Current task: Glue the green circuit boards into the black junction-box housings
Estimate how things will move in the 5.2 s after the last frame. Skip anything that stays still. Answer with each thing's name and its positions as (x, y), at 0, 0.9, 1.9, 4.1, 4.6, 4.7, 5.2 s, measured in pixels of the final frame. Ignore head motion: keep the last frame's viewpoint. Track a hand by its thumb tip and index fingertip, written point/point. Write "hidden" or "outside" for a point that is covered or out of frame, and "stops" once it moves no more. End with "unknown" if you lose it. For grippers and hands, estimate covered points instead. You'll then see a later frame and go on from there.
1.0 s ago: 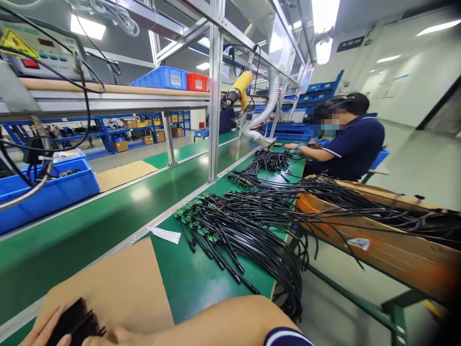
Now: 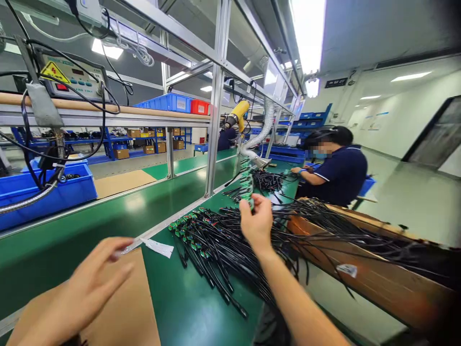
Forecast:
right hand: (243, 202)/(249, 197) (168, 246)/(163, 219) unknown

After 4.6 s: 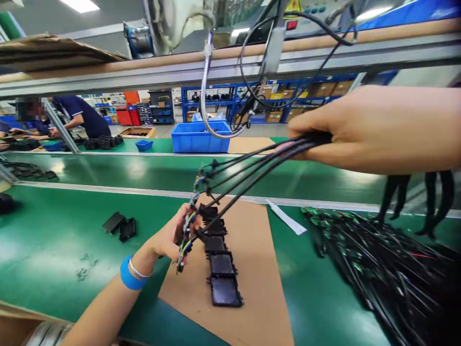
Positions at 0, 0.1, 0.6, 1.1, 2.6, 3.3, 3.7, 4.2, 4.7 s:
green circuit board with cables: hidden (191, 158) (194, 162) (236, 207) (212, 209) stops
green circuit board with cables: hidden (186, 174) (183, 171) (233, 223) hidden (217, 225) stops
green circuit board with cables: hidden (180, 193) (169, 182) (228, 245) hidden (227, 267) (227, 267) (222, 245) (222, 246)
green circuit board with cables: hidden (177, 218) (157, 197) (228, 265) (216, 265) stops
green circuit board with cables: hidden (170, 248) (134, 218) (222, 300) (206, 302) stops
left hand: (181, 265)/(197, 212) (185, 256)/(198, 201) (143, 218)/(185, 189) (207, 298)/(220, 235) (205, 269)/(206, 268) (195, 229)/(194, 232) (209, 266)/(209, 261) (202, 236)/(204, 239) (203, 239)/(205, 240)
right hand: (259, 144)/(291, 148) (283, 78)/(287, 125) (260, 116)/(268, 149) (317, 221)/(349, 226) (232, 254)/(235, 251) (229, 223)/(231, 228) (226, 268)/(228, 261) (243, 253)/(240, 243) (241, 244)/(234, 245)

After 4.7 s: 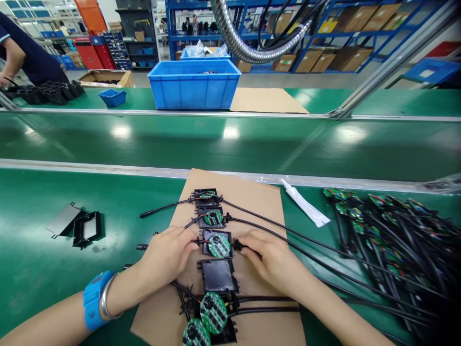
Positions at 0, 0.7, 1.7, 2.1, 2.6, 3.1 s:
green circuit board with cables: (213, 312) (214, 339) (216, 281) stops
green circuit board with cables: (196, 334) (196, 334) (196, 334) (197, 341) (224, 341) (213, 316)
left hand: (192, 243)/(195, 242) (198, 318)/(204, 307) (196, 276)/(190, 273) (167, 286)/(178, 291) outside (163, 312)/(165, 319)
right hand: (245, 247)/(234, 245) (216, 337)/(219, 335) (248, 270)/(240, 274) (251, 310)/(244, 314) (264, 297)/(259, 301) (267, 307)/(265, 317)

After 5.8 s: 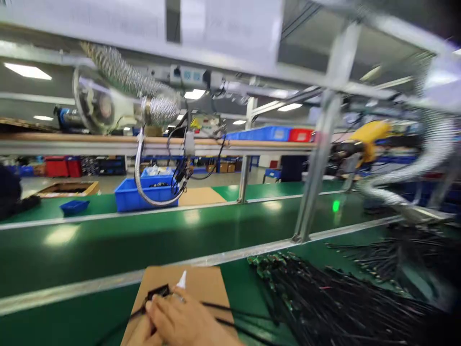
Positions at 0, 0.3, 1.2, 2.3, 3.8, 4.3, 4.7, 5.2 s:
white glue tube: (181, 283) (182, 272) (152, 266) (159, 266) (167, 302) (171, 308) (173, 305) (174, 297)
left hand: (178, 312)/(180, 311) (161, 314)/(170, 320) (159, 345)/(164, 308) outside/(164, 311) (148, 334)/(159, 311) stops
right hand: (153, 331)/(142, 309) (175, 272)/(168, 268) (148, 245)/(149, 261) (153, 243)/(157, 260) (161, 277)/(164, 298) (163, 284)/(168, 304) (167, 277)/(169, 300) (167, 273)/(169, 294)

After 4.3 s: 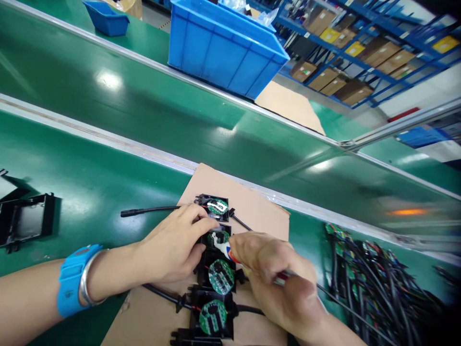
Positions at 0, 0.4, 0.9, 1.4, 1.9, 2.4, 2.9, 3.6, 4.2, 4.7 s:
white glue tube: (252, 261) (257, 258) (263, 251) (286, 264) (259, 312) (288, 334) (287, 312) outside outside hidden
left hand: (199, 245)/(220, 229) (200, 244)/(216, 225) (200, 244)/(217, 225) (201, 244)/(216, 226) outside/(224, 309) outside/(222, 308) (175, 345)/(223, 312) outside outside outside
right hand: (307, 286)/(273, 287) (309, 266)/(277, 281) (330, 270)/(286, 280) (381, 295)/(317, 294) (316, 284)/(273, 301) (349, 315)/(305, 332) (331, 289)/(295, 309) unknown

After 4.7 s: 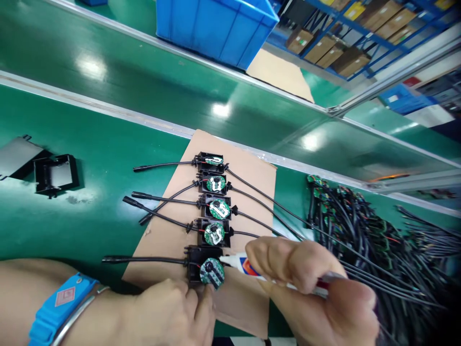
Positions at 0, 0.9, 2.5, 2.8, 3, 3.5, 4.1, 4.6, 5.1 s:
white glue tube: (270, 274) (260, 312) (308, 168) (310, 175) (312, 192) stops
green circuit board with cables: (212, 273) hidden (216, 277) (216, 277) (211, 271) (213, 274) (206, 260) (203, 257) (208, 262)
right hand: (360, 287)/(302, 294) (327, 344)/(286, 337) (293, 180)/(292, 170) (302, 178)/(310, 176) (264, 252)/(253, 245) (257, 311)/(243, 319) (227, 292)/(211, 273) (221, 290)/(205, 267) (241, 292)/(232, 285)

